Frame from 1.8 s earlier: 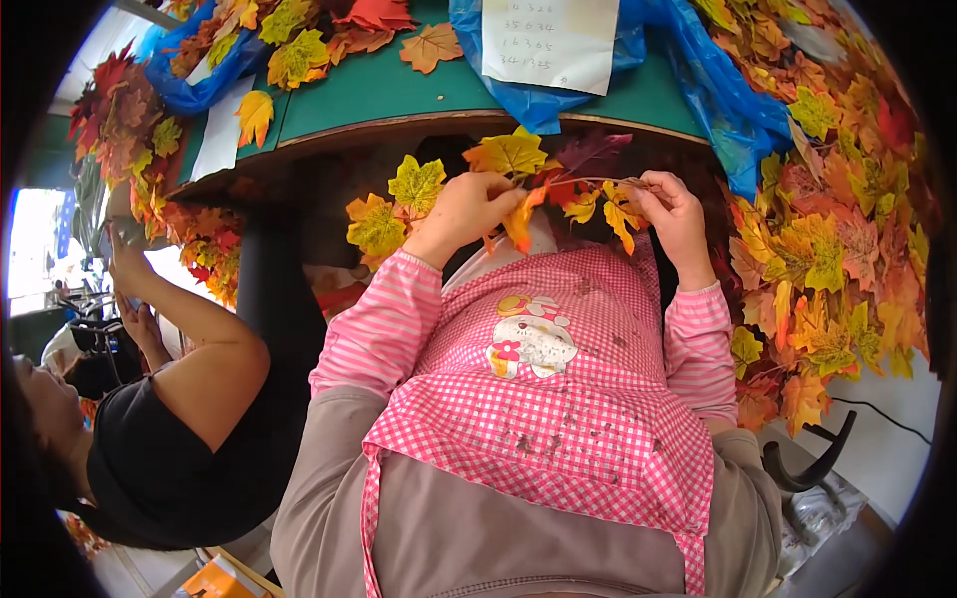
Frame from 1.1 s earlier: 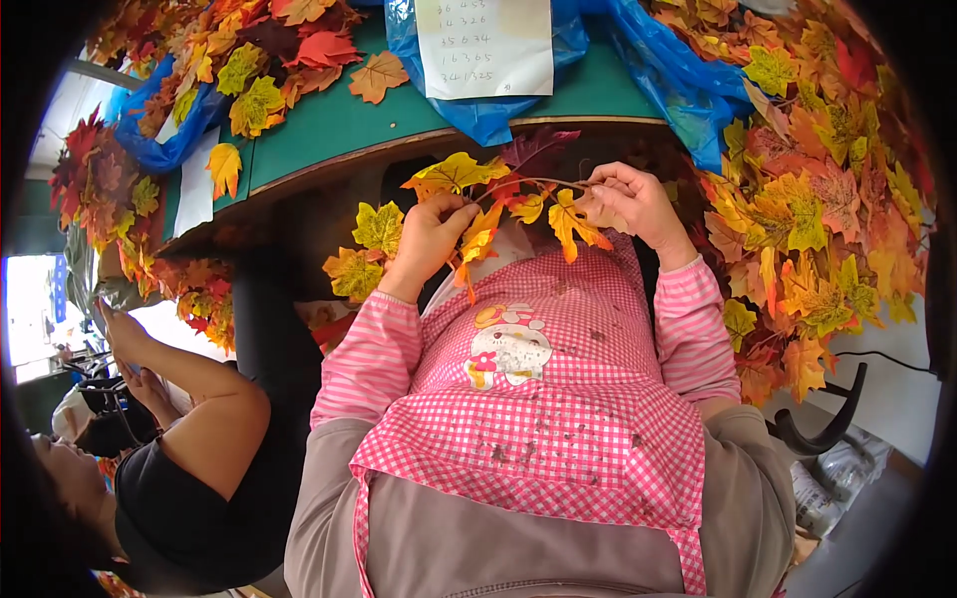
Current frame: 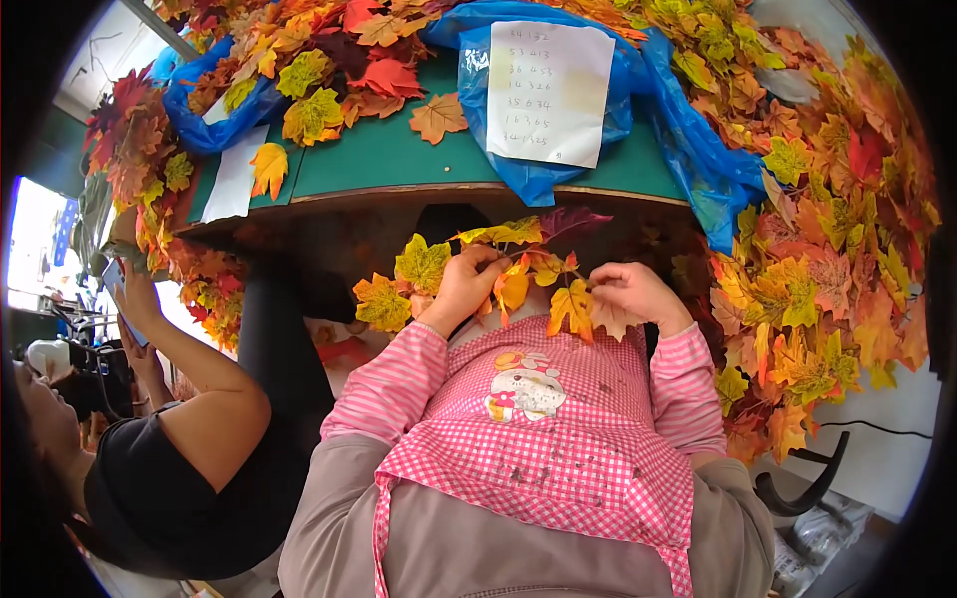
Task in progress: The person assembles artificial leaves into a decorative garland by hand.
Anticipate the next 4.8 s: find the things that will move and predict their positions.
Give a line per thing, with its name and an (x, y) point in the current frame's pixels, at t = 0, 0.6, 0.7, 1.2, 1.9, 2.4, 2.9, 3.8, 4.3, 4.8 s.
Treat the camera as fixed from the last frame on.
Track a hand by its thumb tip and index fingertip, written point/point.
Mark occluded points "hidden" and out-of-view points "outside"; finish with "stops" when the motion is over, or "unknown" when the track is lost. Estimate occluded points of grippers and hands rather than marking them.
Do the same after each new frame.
artificial maple leaf garland branch: (493, 265) (496, 264) (496, 264) (494, 265) (492, 265) (491, 263) (491, 258) (526, 251) (527, 254) (521, 275)
left hand: (506, 262)/(501, 259) (503, 259)/(501, 257) (502, 260)/(501, 256) (498, 263)/(502, 261) (500, 263)/(504, 261) (500, 264)/(503, 261) (494, 259)/(502, 252) (429, 242)/(428, 226) (441, 283)/(435, 255) (474, 336)/(488, 314)
right hand: (597, 292)/(590, 285) (604, 260)/(598, 258) (604, 260)/(599, 257) (602, 268)/(597, 262) (602, 268)/(597, 263) (610, 259)/(606, 252) (582, 294)/(581, 278) (628, 246)/(625, 241) (630, 247)/(628, 244) (638, 244)/(635, 241)

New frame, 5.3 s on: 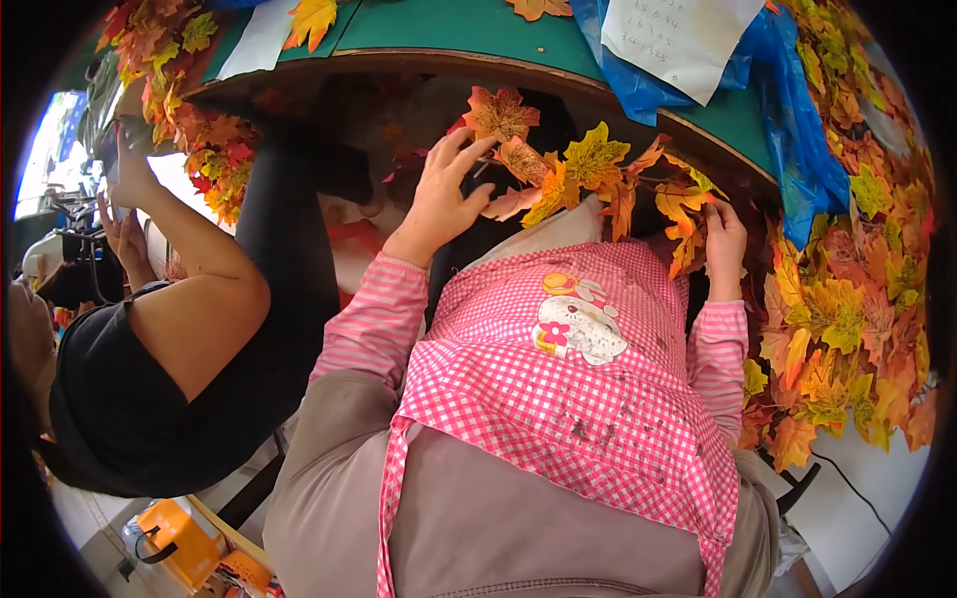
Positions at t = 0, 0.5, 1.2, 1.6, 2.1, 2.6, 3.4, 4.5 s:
artificial maple leaf garland branch: (583, 173) (574, 171) (583, 169) (586, 169) (556, 157) (548, 156) (562, 168) (573, 171)
left hand: (489, 179)/(491, 145) (448, 139)/(448, 148) (514, 176)/(519, 156) (511, 171)/(519, 155) (462, 149)/(464, 142) (403, 136)/(405, 124) (527, 168)/(537, 145) (538, 183)/(539, 172)
right hand: (709, 202)/(705, 198) (698, 205)/(694, 198) (698, 201)/(694, 196) (695, 198)/(691, 196) (664, 192)/(659, 190) (655, 187)/(650, 188) (665, 192)/(661, 193) (659, 197)/(656, 199)

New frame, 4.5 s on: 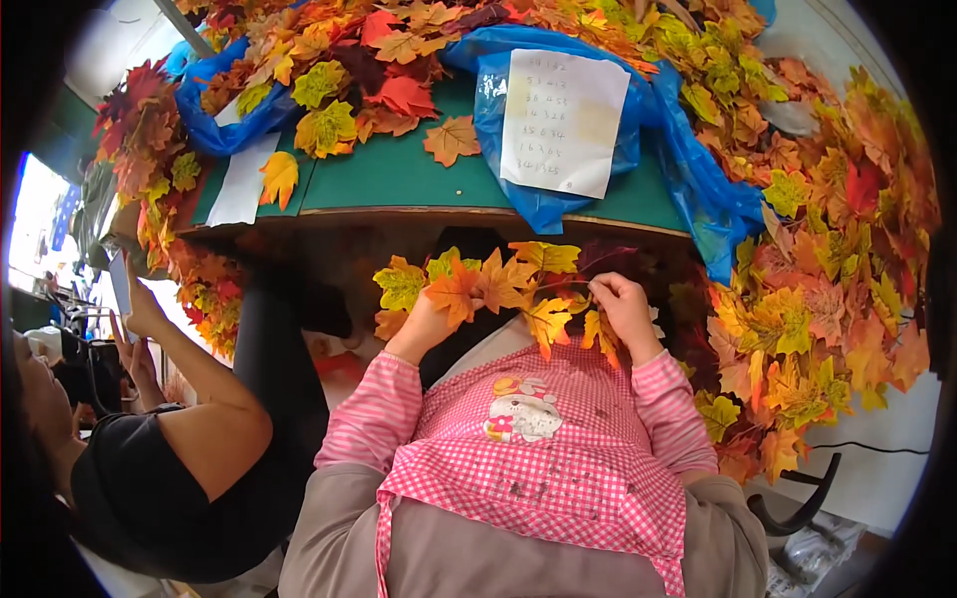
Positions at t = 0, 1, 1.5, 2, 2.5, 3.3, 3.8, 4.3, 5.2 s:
left hand: (482, 302)/(482, 292) (441, 288)/(429, 249) (411, 276)/(394, 261) (488, 291)/(464, 246) (521, 285)/(491, 253) (477, 262)/(477, 271) (476, 264)/(478, 269) (468, 264)/(473, 270) (467, 264)/(471, 272)

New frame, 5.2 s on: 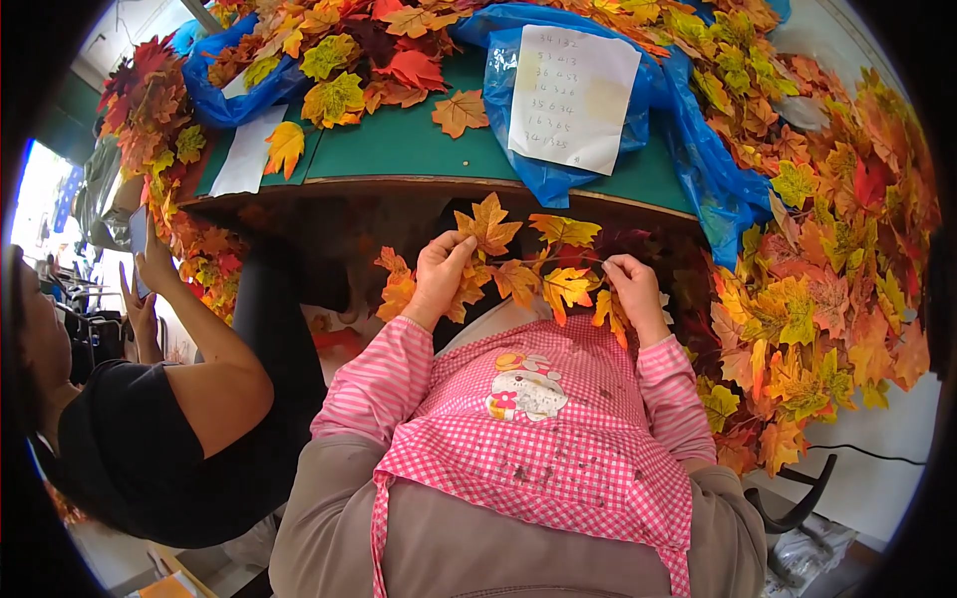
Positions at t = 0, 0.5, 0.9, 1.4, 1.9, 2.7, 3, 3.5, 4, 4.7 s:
left hand: (471, 238)/(474, 246) (539, 283)/(537, 268) (388, 242)/(386, 232) (425, 281)/(425, 267) (422, 278)/(426, 279) (427, 271)/(428, 266) (422, 268)/(421, 269) (462, 283)/(460, 252) (417, 230)/(405, 219) (437, 232)/(447, 230)
right hand: (607, 264)/(606, 267) (633, 258)/(630, 258) (637, 260)/(635, 259) (639, 260)/(639, 260) (634, 257)/(633, 258) (631, 262)/(631, 265) (631, 262)/(630, 264) (627, 259)/(625, 261) (617, 260)/(614, 262) (619, 261)/(616, 264)

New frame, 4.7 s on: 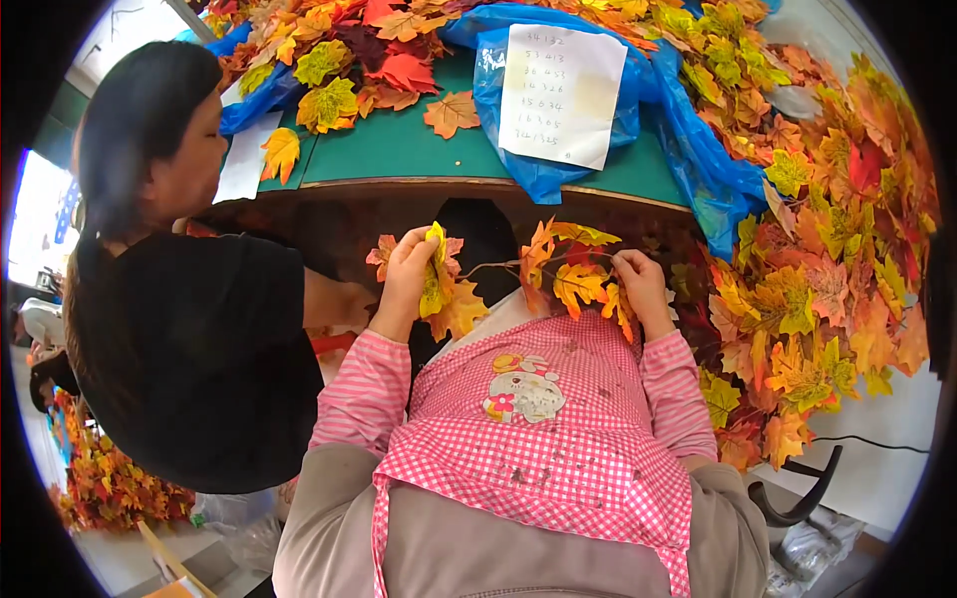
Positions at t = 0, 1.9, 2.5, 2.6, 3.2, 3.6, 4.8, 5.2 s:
artificial maple leaf garland branch: (511, 266) (491, 270) (499, 272) (500, 272) (494, 279) (500, 275) (497, 274) (487, 274)
left hand: (433, 234)/(443, 231) (392, 215)/(429, 225) (504, 267)/(494, 248) (517, 272)/(514, 257) (508, 267)/(506, 275) (512, 269)/(506, 272) (504, 257)/(509, 259) (527, 299)/(536, 284)
right hand: (616, 258)/(614, 262) (565, 254)/(560, 257) (577, 251)/(572, 253) (576, 253)/(571, 255) (562, 269)/(559, 266) (565, 272)/(564, 268) (572, 254)/(564, 250) (569, 262)/(564, 260)

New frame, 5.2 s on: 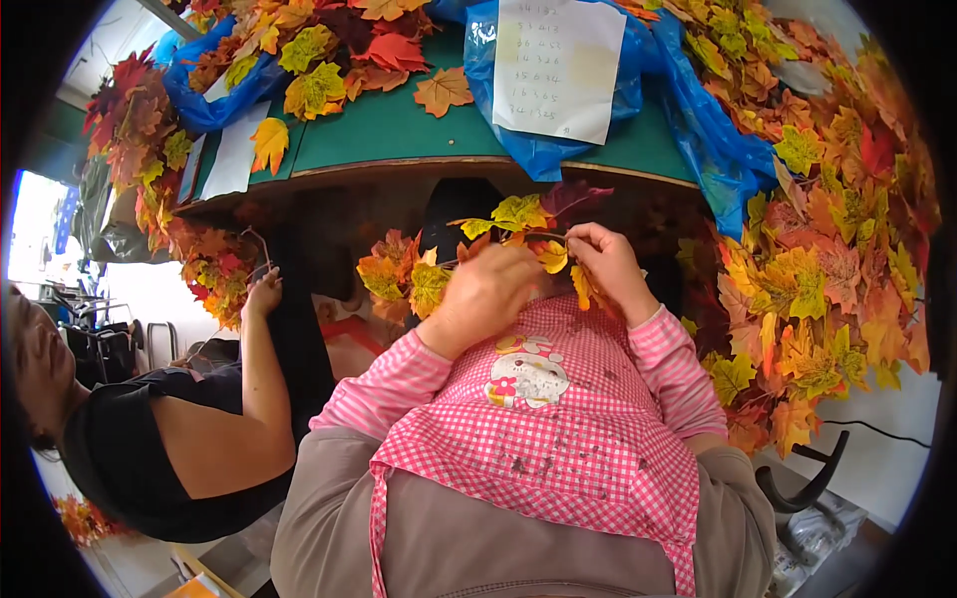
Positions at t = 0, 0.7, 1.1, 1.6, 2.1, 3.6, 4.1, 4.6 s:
artificial maple leaf garland branch: (487, 254) (481, 253) (483, 254) (474, 252) (480, 240) (499, 225) (494, 232) (491, 236)
left hand: (529, 279)/(537, 264) (517, 243)/(518, 231) (542, 246)/(530, 238) (522, 252)/(516, 244) (537, 245)/(541, 230) (471, 218)/(468, 199) (383, 212)/(394, 211) (371, 214)/(378, 208)
right hand: (572, 240)/(567, 238) (567, 253)/(562, 246) (567, 251)/(563, 241) (573, 269)/(572, 252) (598, 214)/(592, 207) (602, 208)/(594, 210) (607, 207)/(601, 210) (610, 208)/(603, 211)

